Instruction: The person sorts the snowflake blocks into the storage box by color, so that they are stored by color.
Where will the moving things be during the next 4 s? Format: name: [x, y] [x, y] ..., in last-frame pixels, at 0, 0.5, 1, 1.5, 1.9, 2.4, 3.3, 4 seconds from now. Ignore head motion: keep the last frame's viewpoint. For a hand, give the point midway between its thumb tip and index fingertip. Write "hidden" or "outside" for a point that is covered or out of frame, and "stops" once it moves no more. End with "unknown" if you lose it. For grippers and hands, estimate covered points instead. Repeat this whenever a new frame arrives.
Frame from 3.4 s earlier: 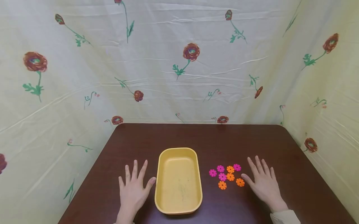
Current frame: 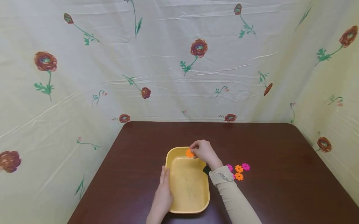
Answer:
orange snowflake block: [190, 153] [180, 159] [178, 164] stops
orange snowflake block: [239, 176] [239, 176] [239, 176] [239, 176] [239, 176] [239, 176] hidden [243, 162]
left hand: [163, 178] [163, 179] [163, 179] [163, 177] [163, 177] [161, 173] [166, 175] [176, 168]
right hand: [185, 150] [174, 156] [174, 163] [174, 162] [176, 155] [194, 138] [229, 165] [237, 157]

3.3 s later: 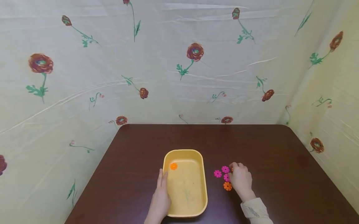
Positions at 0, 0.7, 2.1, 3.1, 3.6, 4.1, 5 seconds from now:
orange snowflake block: hidden [238, 165] [235, 157] [207, 147] [195, 146] [189, 150] [190, 160]
left hand: [160, 181] [171, 174] [174, 179] stops
right hand: [224, 170] [232, 162] [227, 156] [199, 143] [189, 144] [184, 148] [186, 158]

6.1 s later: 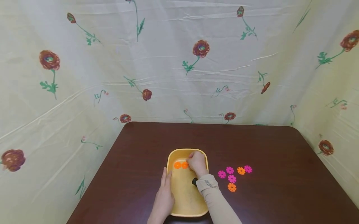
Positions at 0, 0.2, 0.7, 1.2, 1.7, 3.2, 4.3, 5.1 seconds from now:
orange snowflake block: [241, 170] [241, 170] [241, 170] [241, 170] hidden [241, 170] [227, 161] [209, 149]
right hand: [183, 159] [183, 156] [197, 148] [211, 153] [228, 164] [234, 170] [222, 157] [204, 146]

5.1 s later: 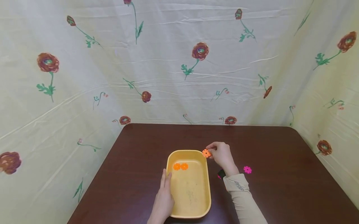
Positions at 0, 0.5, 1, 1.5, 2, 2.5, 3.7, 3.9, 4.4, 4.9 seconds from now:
orange snowflake block: [206, 153] [196, 155] [188, 158] [180, 163] [177, 170] [178, 173] stops
right hand: [202, 149] [193, 151] [184, 153] [176, 159] [174, 165] [174, 168] [180, 157] [186, 150] [208, 154] [224, 173]

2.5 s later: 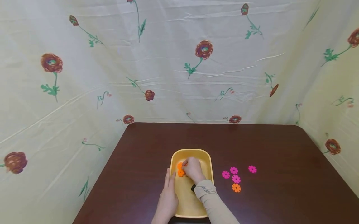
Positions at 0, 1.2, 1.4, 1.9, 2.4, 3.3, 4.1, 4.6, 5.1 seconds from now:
right hand: [177, 167] [183, 156] [189, 150] [212, 153] [228, 173] [229, 180] stops

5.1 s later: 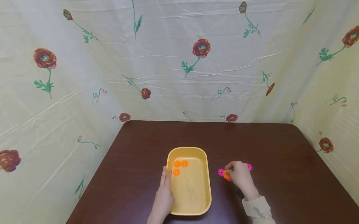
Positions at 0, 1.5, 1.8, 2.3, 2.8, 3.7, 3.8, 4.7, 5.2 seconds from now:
orange snowflake block: hidden [195, 159] [187, 161] [185, 165] [185, 170] stops

